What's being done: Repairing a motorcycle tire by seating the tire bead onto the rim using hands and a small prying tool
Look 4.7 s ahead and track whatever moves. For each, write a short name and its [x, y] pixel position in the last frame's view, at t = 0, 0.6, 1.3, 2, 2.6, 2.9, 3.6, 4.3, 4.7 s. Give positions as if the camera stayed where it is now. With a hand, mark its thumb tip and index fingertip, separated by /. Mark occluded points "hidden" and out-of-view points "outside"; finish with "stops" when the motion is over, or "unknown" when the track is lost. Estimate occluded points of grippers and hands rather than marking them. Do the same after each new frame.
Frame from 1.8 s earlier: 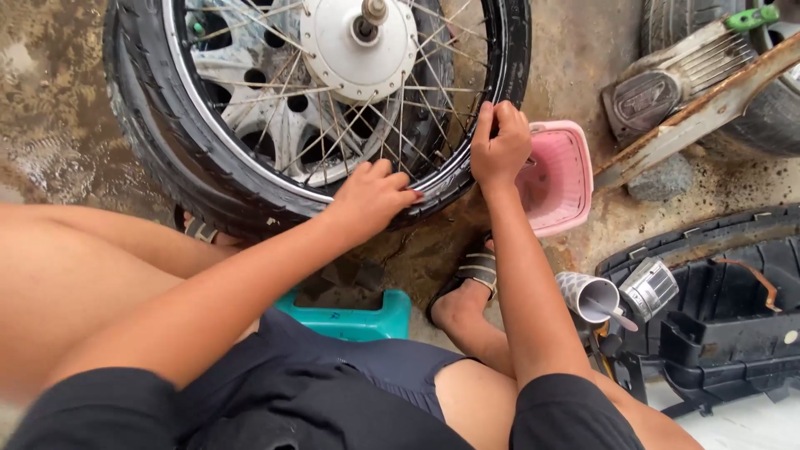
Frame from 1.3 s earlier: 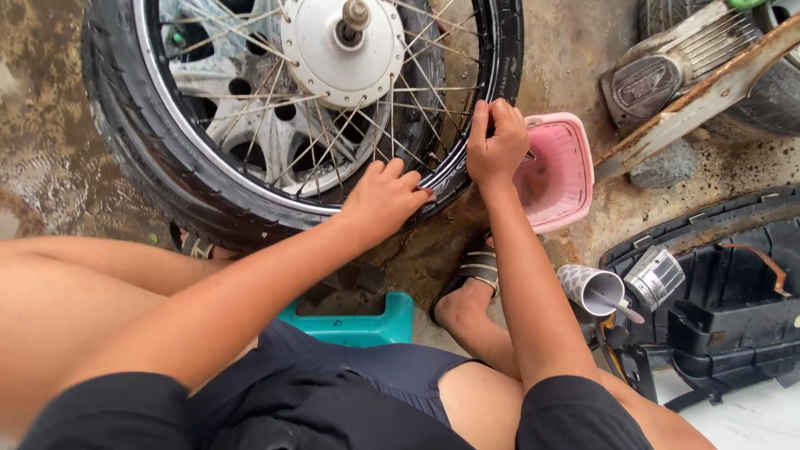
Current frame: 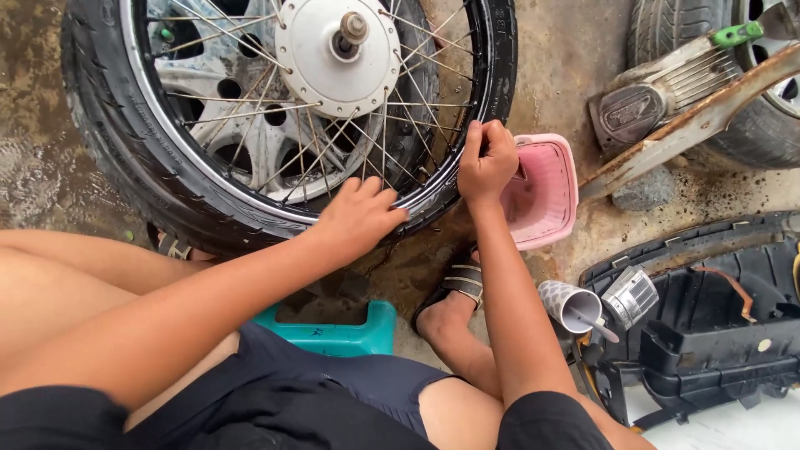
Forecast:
small reddish-brown hand tool: hidden [430, 198] [396, 216] [417, 206] [437, 190] [403, 208] [439, 187] [377, 216] [414, 205]
left hand: [388, 215]/[391, 217] [424, 204]/[413, 204] [387, 222]/[381, 218] [411, 212]/[407, 210] [437, 190]/[423, 194] [402, 213]/[394, 214] [436, 197]/[427, 194] [372, 222]/[365, 218] [407, 213]/[401, 208]

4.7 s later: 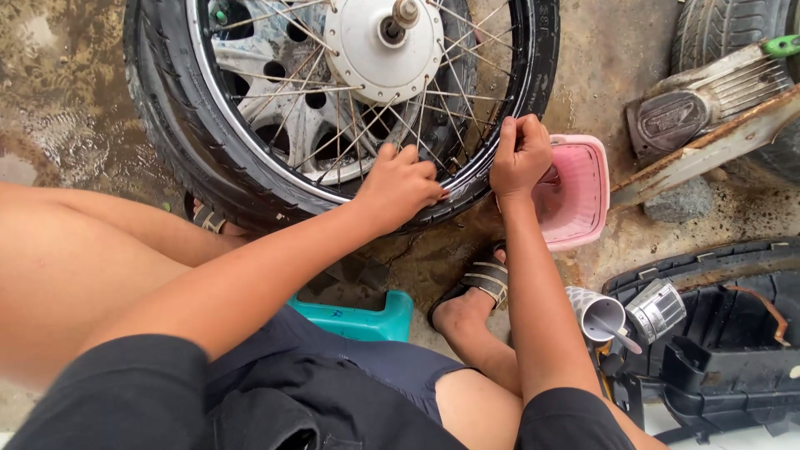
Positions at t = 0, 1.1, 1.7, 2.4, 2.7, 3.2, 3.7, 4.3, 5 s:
small reddish-brown hand tool: [444, 194] [419, 197] [428, 191] [388, 176] [407, 192] [409, 190] [403, 191] [412, 203] [419, 206]
left hand: [436, 201]/[430, 195] [413, 201]/[403, 201] [419, 203]/[418, 198] [377, 182]/[384, 174] [394, 202]/[400, 192] [398, 200]/[406, 192] [387, 205]/[407, 202] [403, 203]/[412, 203] [411, 208]/[416, 206]
right hand: [512, 117]/[510, 137] [509, 118]/[508, 138] [503, 119]/[508, 139] [519, 185]/[520, 196] [515, 168]/[508, 184] [442, 141]/[439, 159] [473, 137]/[469, 154] stops

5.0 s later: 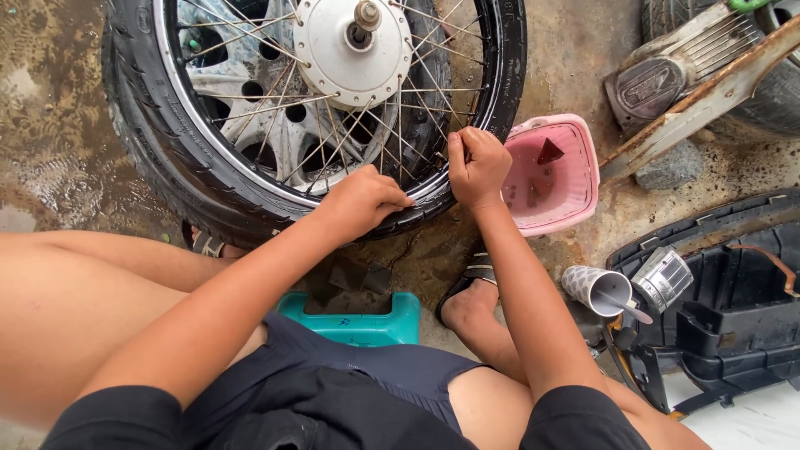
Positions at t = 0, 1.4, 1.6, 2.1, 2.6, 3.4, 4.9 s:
small reddish-brown hand tool: [410, 204] [412, 201] [436, 185] [437, 184] [432, 188] [371, 205] [470, 150]
left hand: [403, 206]/[408, 204] [408, 203]/[403, 203] [430, 191]/[427, 191] [432, 189]/[432, 187] [427, 194]/[424, 190] [363, 210]/[363, 207] [466, 157]/[464, 156]
right hand: [455, 132]/[454, 151] [452, 135]/[453, 153] [455, 132]/[457, 153] [515, 98]/[481, 120] [512, 97]/[480, 118] [552, 138]/[531, 149] [522, 123]/[503, 145]

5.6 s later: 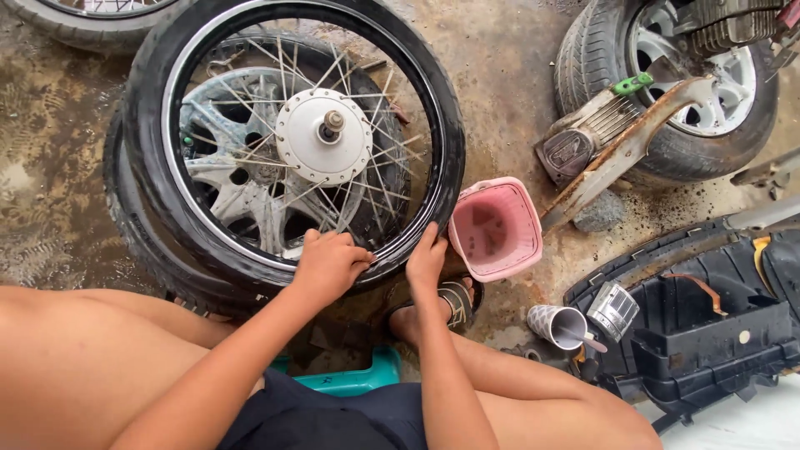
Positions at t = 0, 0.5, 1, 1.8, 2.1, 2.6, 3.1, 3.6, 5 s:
small reddish-brown hand tool: [372, 260] [410, 239] [379, 256] [408, 244] [375, 263] [349, 266] [350, 263] [360, 260] [378, 256]
left hand: [367, 263]/[367, 261] [405, 244]/[404, 241] [379, 261]/[371, 262] [398, 246]/[403, 246] [364, 264]/[369, 262] [340, 269]/[341, 271] [341, 269]/[344, 266] [352, 266]/[353, 264] [372, 259]/[376, 257]
right hand: [434, 223]/[432, 235] [450, 213]/[441, 218] [451, 206]/[450, 215] [449, 207]/[453, 212] [447, 204]/[453, 208] [450, 212]/[446, 207] [453, 213]/[447, 212] [446, 212]/[446, 222] [447, 212]/[447, 219]

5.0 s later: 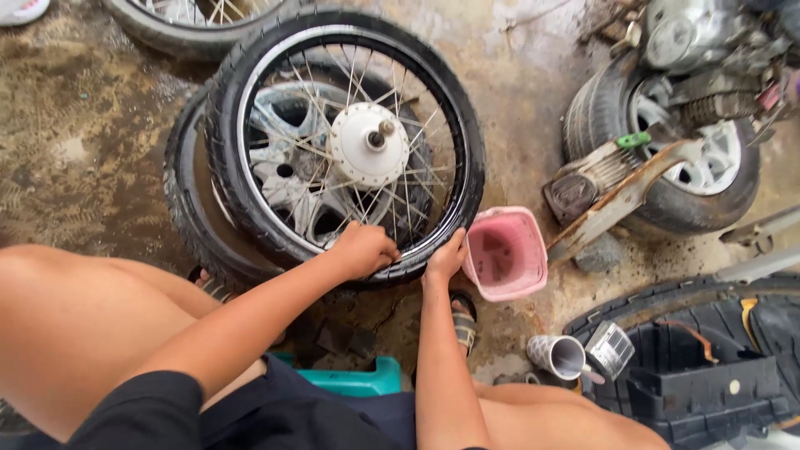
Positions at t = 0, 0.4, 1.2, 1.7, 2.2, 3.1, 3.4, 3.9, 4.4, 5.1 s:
small reddish-brown hand tool: [396, 257] [376, 249] [364, 252] [367, 253] [356, 244] [366, 245] [368, 240] [366, 249] [373, 249] [367, 253]
left hand: [390, 259]/[393, 259] [367, 255]/[373, 250] [365, 257]/[368, 249] [370, 263]/[370, 253] [354, 235]/[358, 205] [375, 273]/[375, 241] [371, 262]/[374, 234] [370, 261]/[365, 252] [376, 264]/[372, 253] [373, 264]/[365, 254]

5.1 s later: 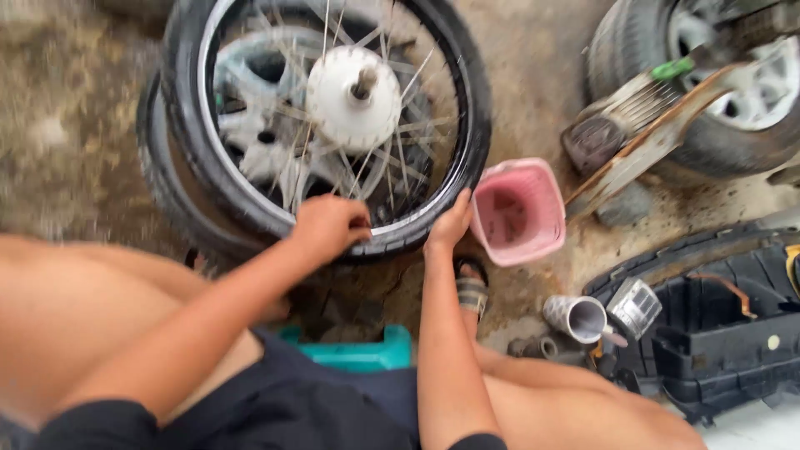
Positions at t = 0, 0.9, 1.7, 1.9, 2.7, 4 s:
small reddish-brown hand tool: [361, 224] [358, 223] [391, 219] [362, 226] [386, 217] [354, 220]
left hand: [369, 235]/[360, 224] [367, 231]/[358, 227] [399, 227]/[386, 223] [375, 231]/[363, 228] [395, 228]/[388, 221] [365, 232]/[358, 224]

